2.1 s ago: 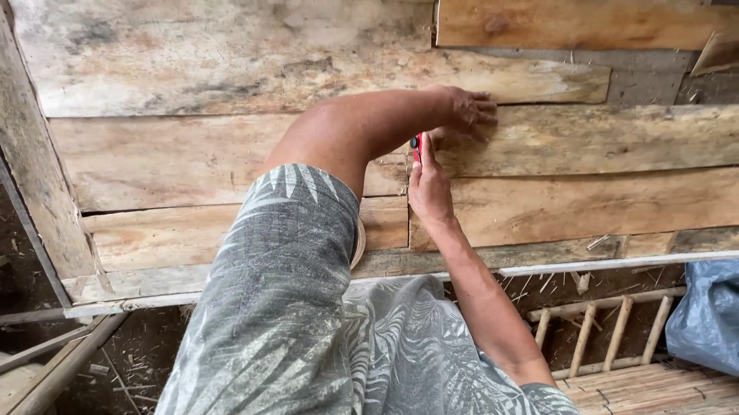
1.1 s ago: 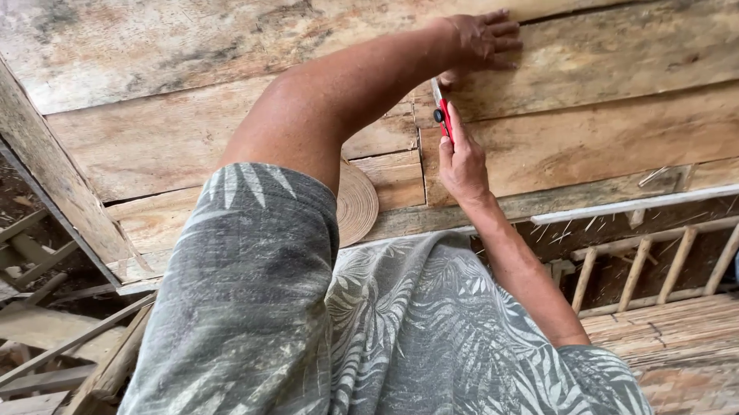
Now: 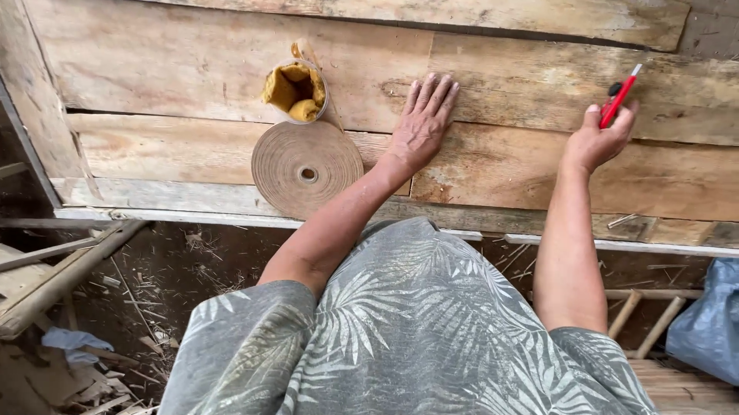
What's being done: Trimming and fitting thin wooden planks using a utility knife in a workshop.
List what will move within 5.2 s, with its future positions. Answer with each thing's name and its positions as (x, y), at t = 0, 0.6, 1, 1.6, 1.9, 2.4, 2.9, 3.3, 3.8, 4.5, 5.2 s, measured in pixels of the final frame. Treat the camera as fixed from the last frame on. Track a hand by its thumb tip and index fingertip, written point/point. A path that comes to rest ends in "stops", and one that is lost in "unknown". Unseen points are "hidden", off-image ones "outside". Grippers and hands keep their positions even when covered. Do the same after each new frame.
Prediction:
red utility knife: (617, 100) (658, 109) (660, 109) (663, 107) (664, 115) (659, 114) (665, 132) (656, 139) (666, 131) (667, 127) (665, 124)
long thin mottled wooden plank: (641, 95) (643, 98) (659, 93) (660, 89) (661, 92) (661, 89) (657, 87) (664, 93) (651, 94) (630, 92) (639, 93)
left hand: (451, 119)/(457, 85) (449, 129)/(451, 89) (462, 118)/(455, 78) (471, 71)/(472, 17) (470, 71)/(469, 17) (468, 72)/(471, 21) (467, 74)/(461, 16) (464, 73)/(459, 19) (451, 81)/(471, 17) (448, 84)/(501, 30) (442, 92)/(498, 54)
right hand: (596, 110)/(620, 97) (622, 110)/(638, 117) (621, 113)/(636, 121) (621, 115)/(637, 122) (623, 117)/(640, 124) (627, 118)/(637, 126) (626, 124)/(645, 132) (624, 133)/(638, 146) (620, 131)/(637, 134) (623, 123)/(636, 127) (633, 121)/(644, 133)

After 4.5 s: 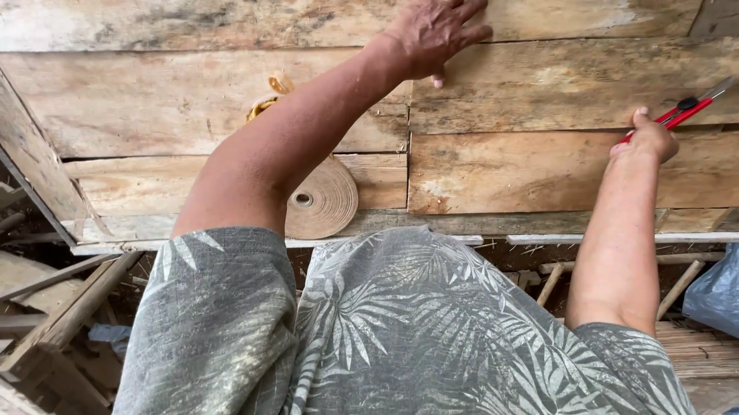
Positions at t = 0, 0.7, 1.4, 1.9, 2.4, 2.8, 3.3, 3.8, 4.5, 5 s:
red utility knife: (684, 113) (682, 109) (424, 109) (424, 90) (422, 98) (420, 122) (428, 104) (421, 85) (417, 94) (413, 128)
long thin mottled wooden plank: (641, 84) (650, 85) (680, 83) (673, 83) (663, 85) (669, 74) (676, 74) (669, 74) (664, 82) (663, 82)
left hand: (439, 90)/(494, 28) (433, 101)/(492, 55) (439, 88)/(521, 48) (446, 81)/(521, 47) (442, 77)/(524, 44) (440, 85)/(531, 33) (451, 72)/(522, 38) (447, 69)/(518, 35) (441, 73)/(513, 41) (429, 96)/(517, 35)
right hand: (635, 109)/(649, 113) (647, 107)/(659, 119) (426, 132)/(438, 93) (427, 114)/(438, 68) (424, 123)/(436, 76) (423, 149)/(433, 108) (430, 127)/(441, 84) (426, 105)/(432, 60) (423, 117)/(429, 65) (415, 158)/(426, 115)

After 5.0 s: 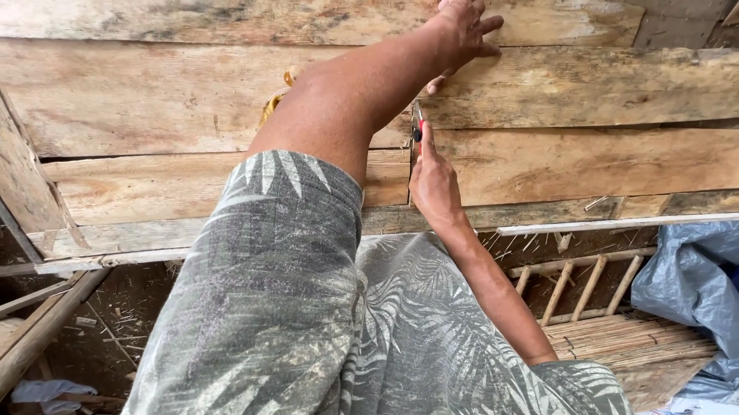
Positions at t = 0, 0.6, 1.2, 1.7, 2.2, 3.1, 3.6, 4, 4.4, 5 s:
red utility knife: (418, 133) (423, 96) (425, 94) (417, 125) (427, 148) (519, 182) stops
long thin mottled wooden plank: (624, 88) (619, 80) (626, 84) (623, 93) (645, 105) (677, 122) (665, 91) (656, 81) (651, 82) outside
left hand: (429, 105)/(501, 53) (443, 77)/(497, 51) (440, 78)/(498, 53) (425, 98)/(501, 53) unknown
right hand: (418, 161)/(429, 121) (426, 115)/(432, 73) (424, 112)/(433, 66) (417, 152)/(426, 112) (417, 171)/(431, 136) (505, 188)/(512, 183) (579, 130)/(587, 134) (588, 120)/(589, 125) (607, 121)/(604, 126) (600, 79)/(605, 64)

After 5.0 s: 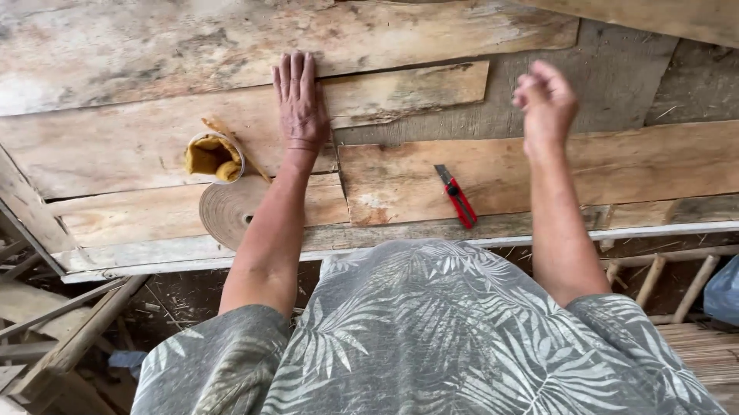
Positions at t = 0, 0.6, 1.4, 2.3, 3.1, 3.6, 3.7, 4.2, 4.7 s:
long thin mottled wooden plank: (664, 16) (664, 16) (664, 16) (664, 16) (664, 16) (664, 16) (664, 16) outside (656, 20)
short wooden veneer offcut: (404, 93) (414, 93) (603, 187) (519, 138) (540, 199) (534, 181) stops
right hand: (529, 78)/(534, 61) (482, 75)/(487, 76) (667, 172)/(679, 171) (597, 20)/(600, 26) (557, 187)/(557, 175) (600, 25)/(598, 24) (605, 18)/(605, 17) outside (722, 78)/outside

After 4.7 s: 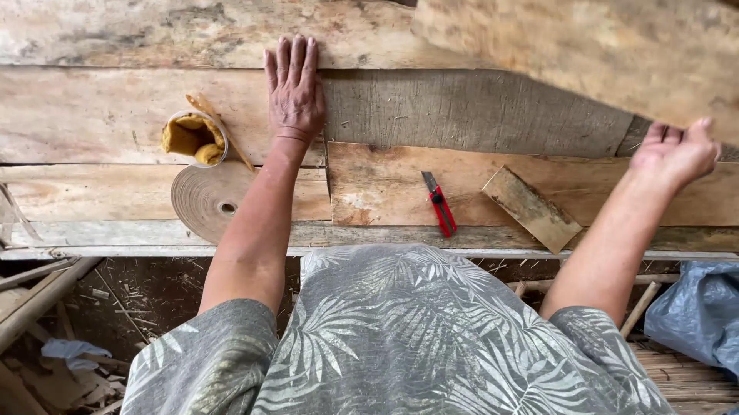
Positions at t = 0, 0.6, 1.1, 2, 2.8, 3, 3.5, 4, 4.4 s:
long thin mottled wooden plank: (647, 60) (562, 135) (529, 120) (549, 116) (579, 105) (574, 96) (586, 83) (562, 98) (539, 122)
left hand: (318, 77)/(311, 39) (307, 75)/(311, 43) (330, 74)/(317, 44) (332, 77)/(316, 44) (345, 87)/(313, 45) (342, 85)/(312, 46) (342, 85)/(311, 45) (342, 85)/(320, 43) (394, 107)/(392, 53)
right hand: (697, 122)/(712, 125) (589, 171)/(598, 168) (567, 151)/(575, 150) (559, 147)/(570, 149) (565, 142)/(566, 152) (592, 114)/(605, 113) (542, 72)/(584, 47) (539, 72)/(580, 50) (546, 71)/(579, 51)

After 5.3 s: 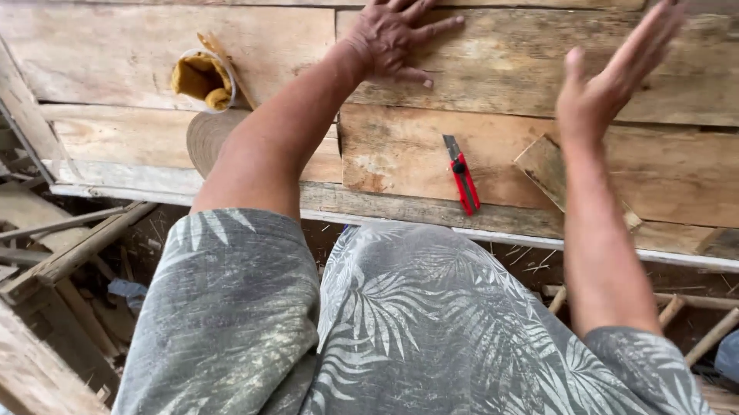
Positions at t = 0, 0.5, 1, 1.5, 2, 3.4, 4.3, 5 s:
red utility knife: (462, 175) (462, 175) (459, 171) (430, 130) (371, 99) (380, 105) (383, 97) (398, 87)
long thin mottled wooden plank: (600, 67) (611, 82) (599, 69) (558, 70) (549, 78) (537, 79) (538, 74) (564, 63)
right hand: (582, 42)/(665, 12) (495, 106)/(500, 94) (440, 196)/(466, 166) (442, 148)/(425, 117) (385, 112)/(359, 81) (388, 98)/(365, 87) (383, 97)/(373, 93) (389, 90)/(385, 84)

